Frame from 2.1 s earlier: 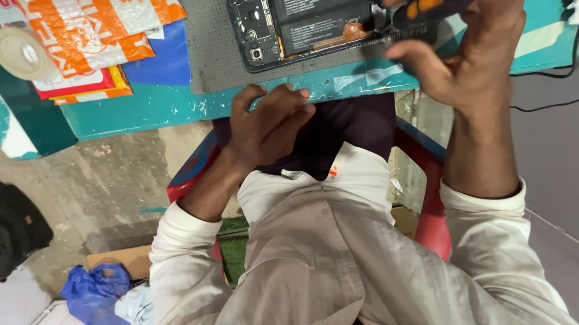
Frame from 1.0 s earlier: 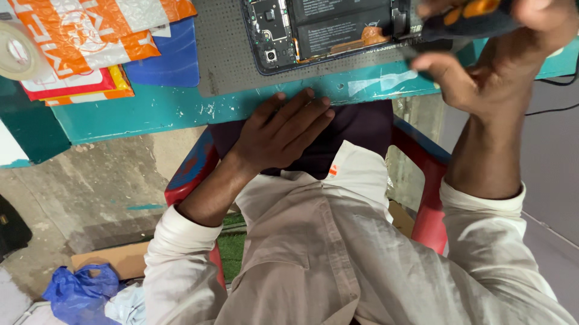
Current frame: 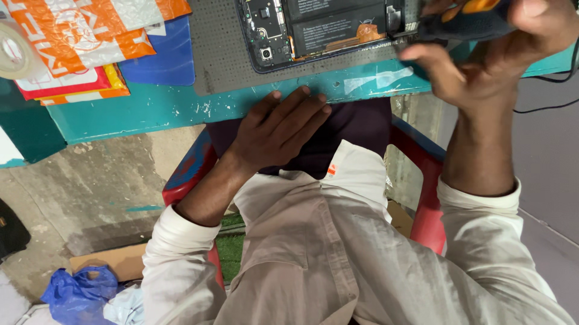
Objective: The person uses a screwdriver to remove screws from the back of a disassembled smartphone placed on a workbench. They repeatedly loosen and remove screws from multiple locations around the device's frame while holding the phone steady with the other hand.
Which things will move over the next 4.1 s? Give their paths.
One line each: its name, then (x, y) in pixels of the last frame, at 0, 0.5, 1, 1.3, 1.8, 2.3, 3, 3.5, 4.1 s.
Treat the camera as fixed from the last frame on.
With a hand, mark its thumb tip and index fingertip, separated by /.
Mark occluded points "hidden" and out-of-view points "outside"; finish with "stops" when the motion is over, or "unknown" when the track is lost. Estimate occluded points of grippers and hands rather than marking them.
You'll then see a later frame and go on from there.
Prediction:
black and orange screwdriver: (460, 21) (454, 19) (463, 22) (458, 16) (457, 22) (449, 16) (442, 14) (456, 20) (438, 24)
left hand: (316, 115)/(325, 104) (315, 114)/(324, 103) (315, 116)/(325, 103) (316, 112)/(325, 102) (314, 113)/(323, 101) (314, 110)/(325, 100) (311, 106)/(322, 100) (314, 108)/(322, 102) (297, 90)/(302, 68)
right hand: (404, 38)/(516, 7) (405, 40)/(504, 4) (396, 51)/(518, 21) (409, 42)/(512, 13) (413, 60)/(483, 3) (420, 44)/outside (409, 37)/(520, 3) (424, 27)/outside (402, 22)/(484, 0)

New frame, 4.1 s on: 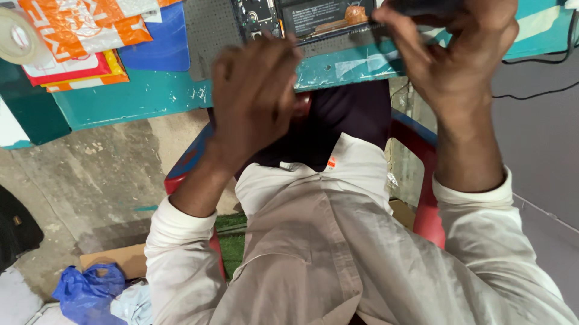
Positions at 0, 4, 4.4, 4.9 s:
black and orange screwdriver: (421, 7) outside (464, 114) (473, 112)
right hand: (388, 10)/outside outside (413, 120)/(424, 86) (574, 156)/(442, 82)

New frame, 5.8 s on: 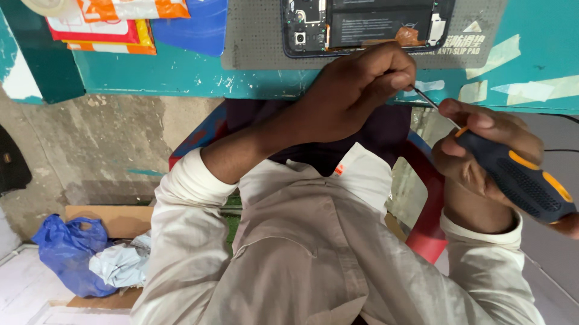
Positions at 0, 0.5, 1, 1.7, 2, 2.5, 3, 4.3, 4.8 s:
black and orange screwdriver: (498, 164) (495, 162) (500, 162) (506, 157) (496, 155) (456, 98) (361, 54) (324, 51) (301, 40)
left hand: (404, 80)/(402, 83) (405, 80)/(398, 84) (405, 77)/(402, 79) (405, 79)/(399, 85) (402, 76)/(401, 81) (327, 67)/(354, 50) (268, 63)/(299, 39) (255, 47)/(286, 21) (254, 46)/(280, 17)
right hand: (450, 130)/(492, 144) (454, 134)/(497, 160) (471, 177)/(503, 133) outside/(483, 124) outside/(479, 138) (442, 113)/(513, 98) (354, 35)/(410, 68) (317, 51)/(332, 38) (319, 66)/(313, 25)

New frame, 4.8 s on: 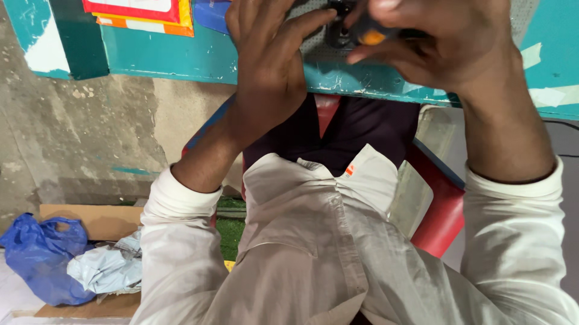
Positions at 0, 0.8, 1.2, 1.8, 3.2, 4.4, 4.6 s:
black and orange screwdriver: (369, 30) (387, 31) (381, 28) (382, 22) hidden hidden hidden
right hand: (364, 61)/(417, 7) (355, 68)/(410, 17) (355, 72)/(403, 7) (352, 72)/(395, 4) unknown

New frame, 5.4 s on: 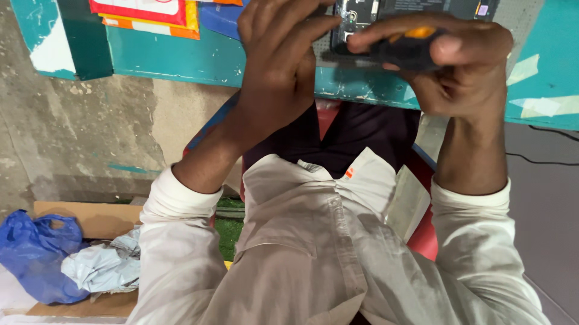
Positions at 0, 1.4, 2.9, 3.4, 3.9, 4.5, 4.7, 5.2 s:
black and orange screwdriver: (405, 49) (379, 39) (564, 93) (561, 94) (566, 86) (549, 88) (501, 95) (455, 115)
right hand: (389, 53)/(433, 35) (394, 29)/(396, 20) (522, 74)/outside (524, 76)/outside (523, 65)/outside (499, 70)/outside (454, 80)/outside (421, 107)/(532, 140)

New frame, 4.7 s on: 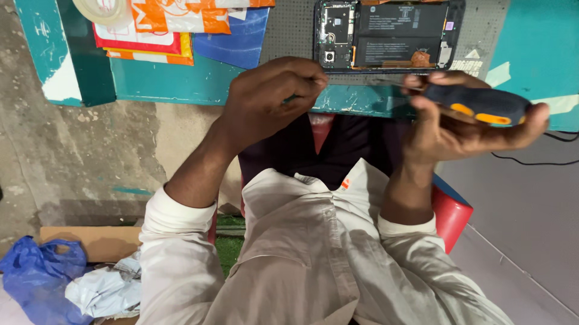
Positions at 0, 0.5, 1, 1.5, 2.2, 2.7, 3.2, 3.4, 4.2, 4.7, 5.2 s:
black and orange screwdriver: (463, 100) (422, 120) (416, 120) (411, 79) (385, 80) (353, 63) (348, 48) (351, 48) (347, 53) (356, 47) (351, 52)
left hand: (323, 89)/(308, 91) (321, 92)/(316, 73) (323, 93)/(319, 58) (317, 71)/(325, 54) (293, 67)/(319, 39) (281, 62)/(291, 25) (281, 59)/(290, 27) (277, 60)/(291, 21) (275, 60)/(295, 22) stops
right hand: (421, 88)/(544, 114) (391, 113)/(491, 141) (380, 106)/(478, 135) (388, 69)/(492, 95) (366, 69)/(440, 91) (324, 81)/(379, 44) (317, 78)/(363, 25) (321, 73)/(364, 19) (322, 68)/(367, 33) (326, 70)/(381, 29) (320, 73)/(369, 29)

